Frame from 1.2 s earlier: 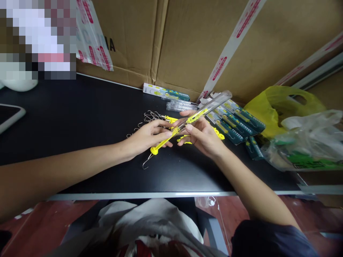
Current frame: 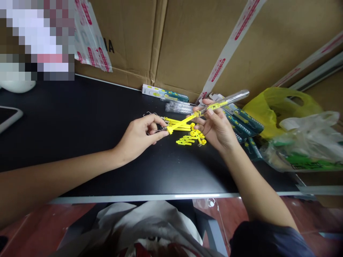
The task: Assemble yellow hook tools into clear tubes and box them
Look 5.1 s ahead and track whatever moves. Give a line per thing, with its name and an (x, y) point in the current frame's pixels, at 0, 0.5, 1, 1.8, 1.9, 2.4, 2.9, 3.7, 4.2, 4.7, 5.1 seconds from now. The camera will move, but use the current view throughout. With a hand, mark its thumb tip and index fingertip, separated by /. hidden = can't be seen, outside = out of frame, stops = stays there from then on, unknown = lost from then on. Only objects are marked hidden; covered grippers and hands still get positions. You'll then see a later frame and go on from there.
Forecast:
yellow hook tool with metal hook: (193, 116) (192, 117) (197, 122) (189, 128) (189, 126) (189, 127) (185, 122) (164, 115) (159, 119) stops
clear plastic tube: (223, 102) (220, 105) (203, 120) (192, 126) (191, 124) (192, 125) (186, 121) (164, 114) (160, 118) stops
left hand: (169, 133)/(166, 128) (167, 128)/(164, 127) (168, 132)/(164, 133) (167, 139)/(165, 142) (169, 140)/(165, 144) (168, 143)/(166, 136) (166, 125)/(164, 133) (146, 106)/(141, 115) (146, 103)/(137, 113) (142, 103)/(136, 112) (140, 105)/(136, 112)
right hand: (207, 110)/(205, 103) (205, 112)/(204, 107) (188, 124)/(187, 121) (181, 128)/(182, 130) (181, 128)/(181, 130) (179, 129)/(179, 130) (180, 135)/(180, 130) (192, 133)/(189, 131) (191, 133)/(187, 132) (190, 129)/(192, 128) (190, 130)/(196, 126)

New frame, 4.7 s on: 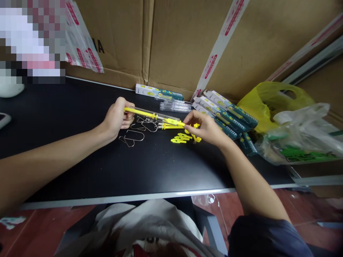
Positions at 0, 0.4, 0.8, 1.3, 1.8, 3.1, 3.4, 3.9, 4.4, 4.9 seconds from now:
yellow tube end plug: hidden hidden hidden hidden (206, 134) (210, 134) (206, 133) (196, 122) (193, 122) (185, 123)
left hand: (133, 103)/(127, 112) (132, 105)/(127, 112) (134, 106)/(130, 115) (136, 104)/(135, 116) (136, 106)/(134, 115) (138, 106)/(132, 113) (137, 105)/(133, 113) (138, 107)/(133, 114) stops
right hand: (183, 127)/(186, 125) (183, 127)/(189, 123) (179, 129)/(185, 125) (183, 125)/(188, 115) (201, 134)/(201, 133) (211, 135)/(208, 133) (206, 134)/(207, 129) (200, 127)/(203, 118) (196, 129)/(200, 119) (187, 131)/(192, 122)

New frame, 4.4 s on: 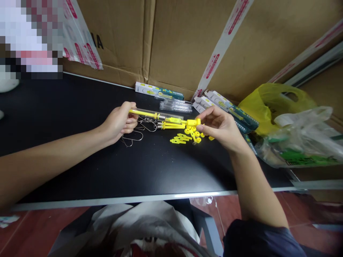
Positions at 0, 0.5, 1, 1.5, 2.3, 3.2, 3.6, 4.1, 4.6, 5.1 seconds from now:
yellow hook tool with metal hook: (155, 116) (156, 117) (157, 119) (161, 116) stops
clear plastic tube: (157, 115) (158, 117) (159, 119) (164, 115) stops
yellow tube end plug: (194, 123) (186, 123) (183, 125) (191, 117) (192, 118) (191, 119) (192, 117) (189, 116) (190, 116) (190, 119)
yellow screw knob: hidden hidden hidden hidden hidden hidden hidden (204, 135) (205, 136) (205, 121)
left hand: (137, 107)/(133, 115) (138, 107)/(134, 115) (138, 107)/(134, 115) (147, 107)/(142, 118) (150, 112)/(148, 125) (155, 117)/(145, 122) (154, 115)/(145, 121) stops
right hand: (197, 130)/(200, 120) (187, 132)/(192, 122) (183, 132)/(189, 124) (190, 122)/(194, 115) (191, 125)/(195, 115) (190, 127)/(194, 114) (196, 125)/(197, 109) (207, 132)/(205, 131) (203, 141)/(198, 141) (204, 125)/(208, 120)

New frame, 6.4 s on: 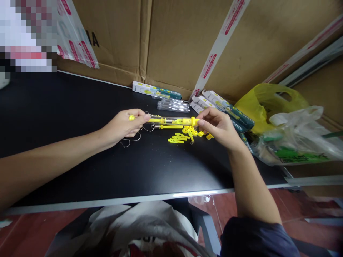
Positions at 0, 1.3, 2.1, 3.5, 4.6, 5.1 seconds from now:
right hand: (196, 122)/(198, 122) (196, 122)/(196, 124) (200, 117)/(198, 129) (193, 128)/(198, 122) (192, 129)/(197, 121) (197, 121)/(197, 125)

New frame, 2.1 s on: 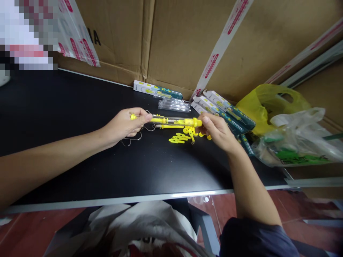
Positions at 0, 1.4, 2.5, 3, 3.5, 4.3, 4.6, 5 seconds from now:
right hand: (202, 118)/(200, 129) (195, 129)/(199, 122) (194, 130)/(198, 122) (199, 121)/(199, 125) (198, 119)/(198, 130) (199, 125)/(204, 119) (198, 127)/(204, 119) (196, 128)/(199, 122)

